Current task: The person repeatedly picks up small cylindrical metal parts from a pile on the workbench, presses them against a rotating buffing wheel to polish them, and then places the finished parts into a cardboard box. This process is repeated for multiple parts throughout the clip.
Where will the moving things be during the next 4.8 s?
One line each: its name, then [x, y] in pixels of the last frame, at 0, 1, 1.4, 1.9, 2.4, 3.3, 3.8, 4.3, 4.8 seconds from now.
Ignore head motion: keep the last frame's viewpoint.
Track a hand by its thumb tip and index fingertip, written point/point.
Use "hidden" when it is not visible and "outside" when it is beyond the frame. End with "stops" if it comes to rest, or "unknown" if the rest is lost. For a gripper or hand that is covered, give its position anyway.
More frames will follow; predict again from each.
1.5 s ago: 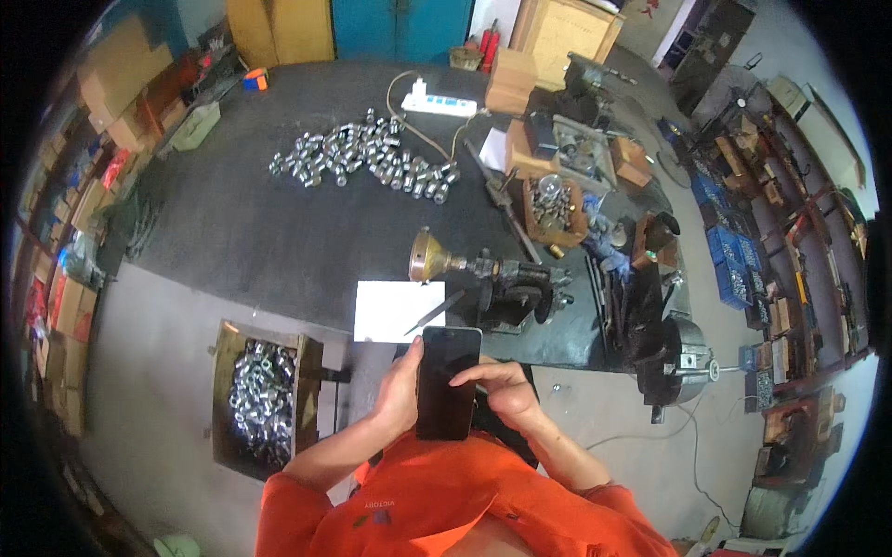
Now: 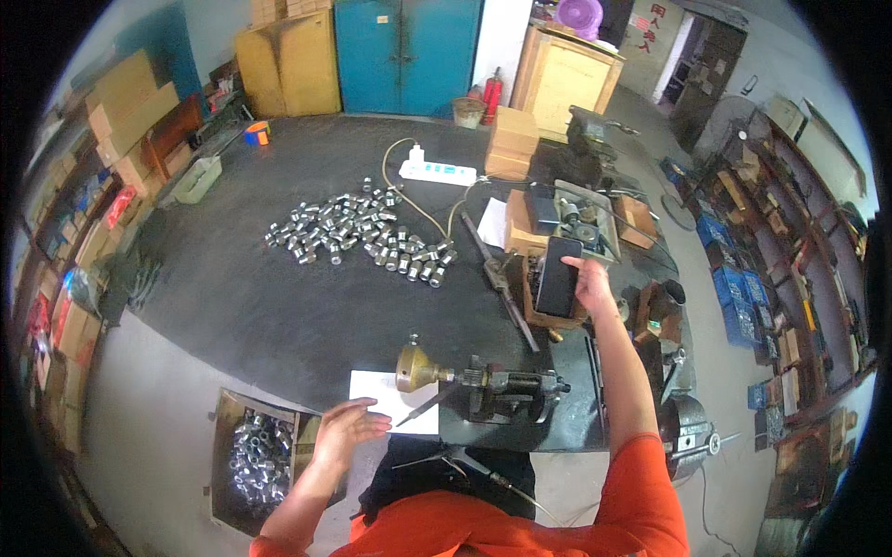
air blow gun: [460, 461] [457, 461] [468, 481] [466, 488] [457, 462] [458, 460] [456, 459] stops
handful of steel fittings: [425, 262] [425, 262] [425, 262] [425, 262] [425, 262] [425, 269] [391, 323] [387, 339] [387, 339]
left hand: [358, 407]/[374, 404] [380, 424]/[393, 416] [380, 482]/[382, 477] [378, 479]/[378, 477] [390, 335]/[392, 318] [445, 280]/[445, 259] [413, 339]/[421, 312] [397, 269]/[388, 246] [400, 247]/[390, 229]
right hand: [582, 259]/[567, 255] [463, 475]/[471, 453] [477, 498]/[466, 498] [475, 497]/[466, 493] [479, 477]/[481, 472] [471, 478]/[474, 475] [476, 472]/[476, 463] [473, 474]/[471, 463] [470, 476]/[470, 471]

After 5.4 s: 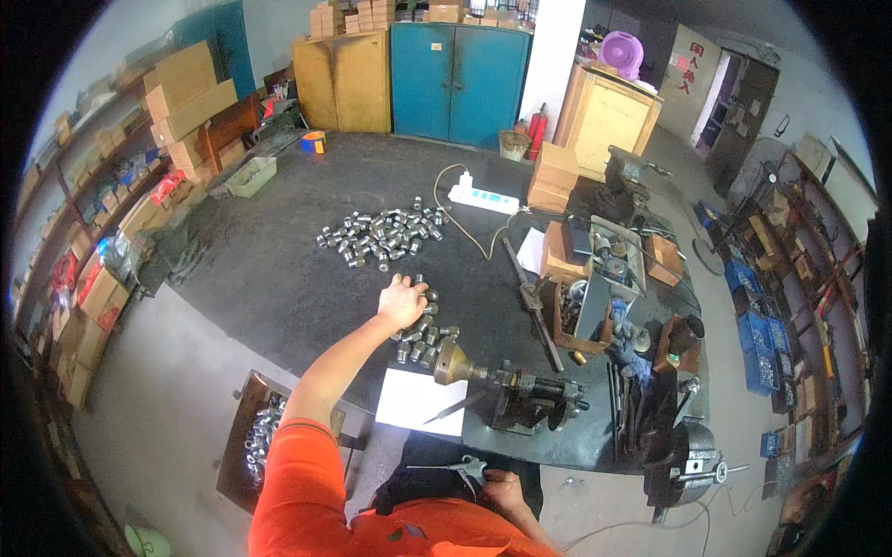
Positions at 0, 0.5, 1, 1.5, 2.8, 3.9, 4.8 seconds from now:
steel threaded fitting: hidden hidden [390, 322] [389, 327] [402, 397] [436, 356] [438, 360]
hand-cranked spindle with brass chuck: [452, 363] [452, 363] [452, 363] [452, 363] [452, 363] [470, 359] [458, 363]
left hand: [422, 298]/[424, 286] [386, 309]/[391, 297] [391, 346]/[400, 329] [388, 344]/[383, 332] [403, 405]/[399, 391] [429, 353]/[437, 347] [434, 354]/[441, 350]
right hand: [485, 487]/[484, 474] [488, 486]/[488, 473] [486, 486]/[486, 475] [485, 487]/[485, 474] [495, 499]/[494, 479] [603, 390]/[597, 378] [640, 367]/[630, 357]

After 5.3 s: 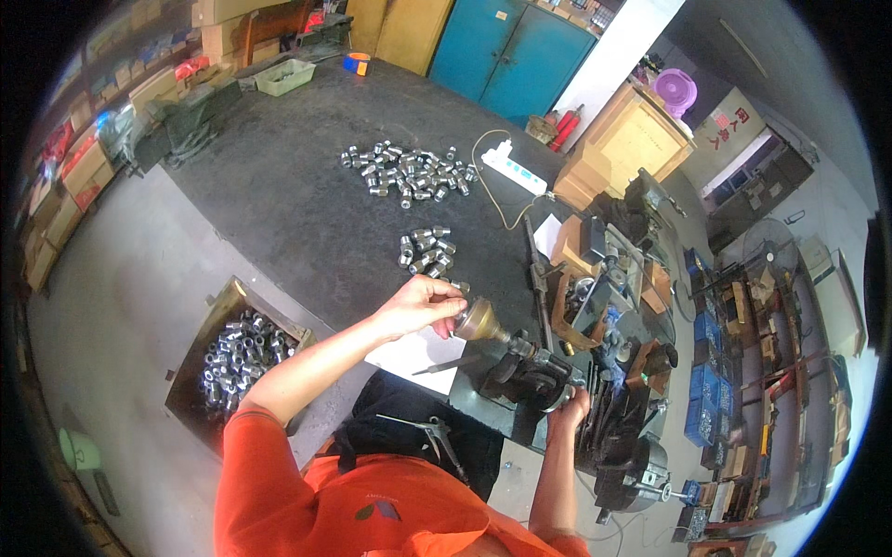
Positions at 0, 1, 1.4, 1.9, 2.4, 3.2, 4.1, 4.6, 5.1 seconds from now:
steel threaded fitting: hidden hidden hidden hidden hidden [408, 283] [406, 301] [401, 324] [406, 334]
left hand: [462, 305]/[465, 309] [459, 302]/[464, 297] [453, 305]/[460, 297] [466, 303]/[470, 302] [250, 355]/[249, 359] [412, 292]/[408, 280] [409, 311]/[404, 295] [401, 330]/[403, 314] [410, 342]/[407, 326]
right hand: [580, 381]/[573, 378] [599, 352]/[591, 347] [623, 403]/[611, 394] [600, 356]/[590, 351] [603, 410]/[594, 404] [576, 390]/[573, 384] [574, 395]/[570, 390] stops

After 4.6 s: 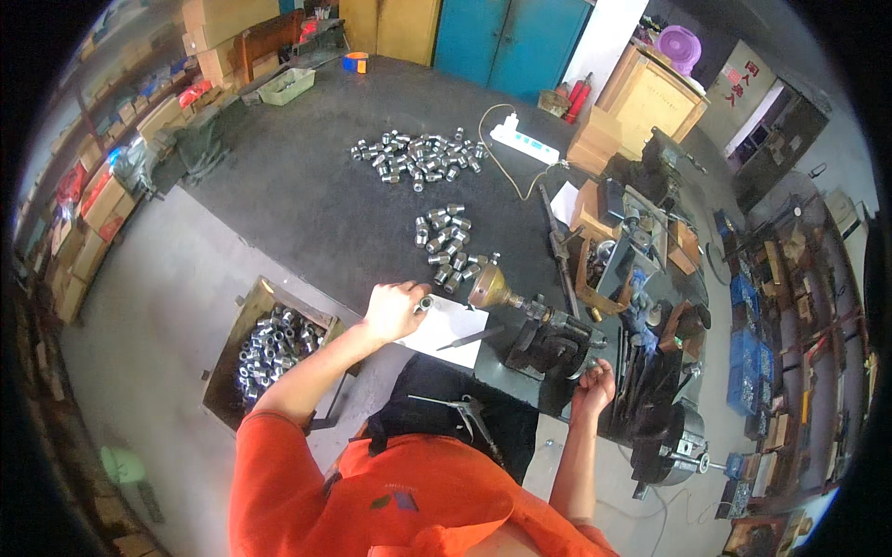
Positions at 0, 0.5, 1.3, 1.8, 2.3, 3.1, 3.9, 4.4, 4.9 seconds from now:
steel threaded fitting: [424, 302] [428, 310] [461, 285] [472, 285] [469, 284] [470, 287] [471, 285] [472, 281] [460, 283]
left hand: [424, 307]/[425, 292] [432, 318]/[428, 303] [454, 285]/[459, 277] [473, 272]/[478, 271] [472, 271]/[473, 283] [471, 278]/[479, 277] [478, 272]/[481, 279] [476, 269]/[478, 267] [467, 267]/[468, 262]
right hand: [606, 367]/[601, 362] [605, 369]/[601, 363] [605, 369]/[603, 362] [610, 372]/[605, 368] [612, 365]/[604, 365] [659, 330]/[650, 327] [624, 381]/[615, 379] [616, 335]/[609, 329] [646, 378]/[633, 373]

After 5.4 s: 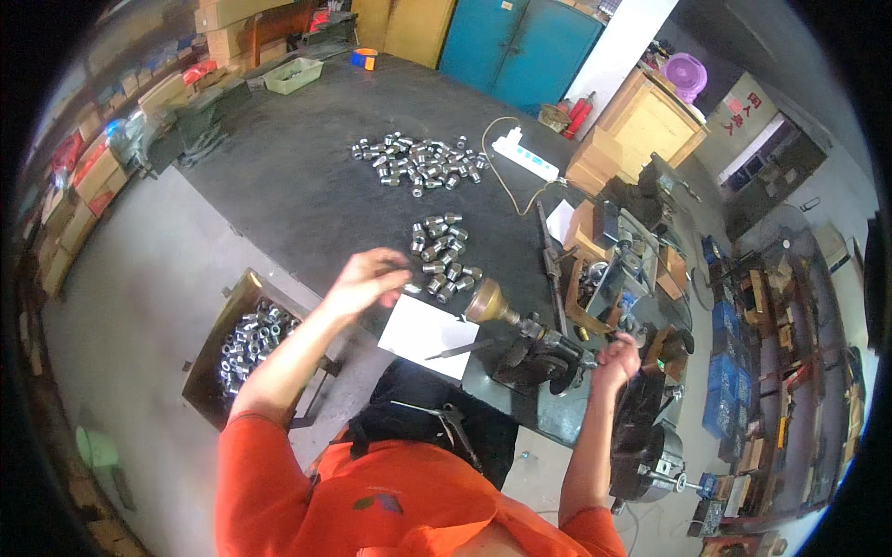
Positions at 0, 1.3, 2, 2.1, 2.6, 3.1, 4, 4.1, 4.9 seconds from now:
steel threaded fitting: hidden [402, 260] [403, 255] [406, 249] [393, 269] [419, 343] [463, 293] stops
left hand: [407, 276]/[408, 267] [400, 278]/[404, 262] [396, 266]/[398, 253] [396, 266]/[401, 254] [394, 278]/[389, 265] [419, 345]/[421, 333] [459, 287]/[467, 279] stops
right hand: [627, 340]/[620, 335] [594, 384]/[590, 379] [593, 387]/[589, 383] [592, 387]/[588, 383] [594, 386]/[589, 383] [593, 387]/[588, 384] [593, 388]/[589, 384] [594, 389]/[590, 384] [642, 357]/[634, 353]

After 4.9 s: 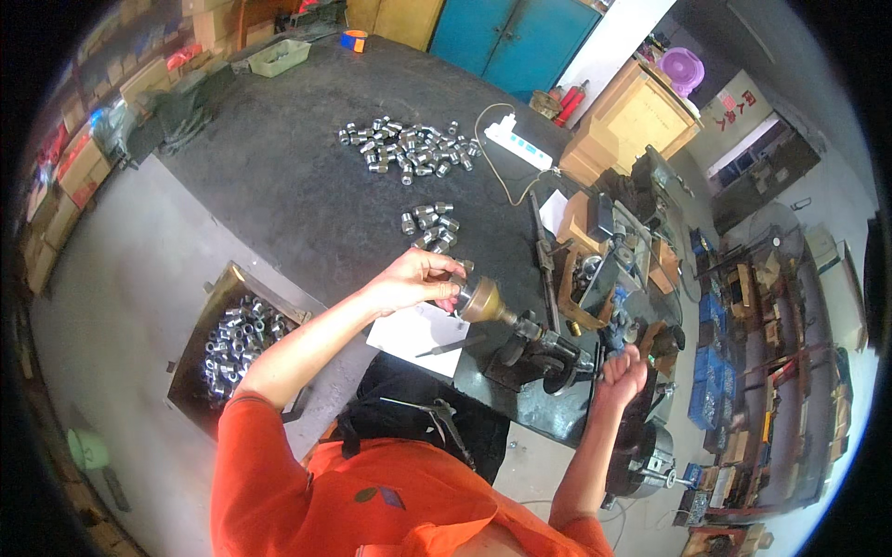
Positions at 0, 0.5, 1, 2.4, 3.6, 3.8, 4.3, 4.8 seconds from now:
left hand: [455, 290]/[465, 280] [464, 292]/[472, 282] [467, 285]/[473, 281] [455, 275]/[459, 276] [256, 376]/[252, 356] [271, 377]/[264, 354] [223, 393]/[214, 379] [256, 327]/[237, 305]
right hand: [637, 355]/[629, 351] [586, 377]/[580, 373] [630, 379]/[623, 373] [595, 356]/[585, 353] [589, 374]/[584, 369] [591, 376]/[586, 370] [590, 381]/[587, 374] [592, 384]/[588, 378]

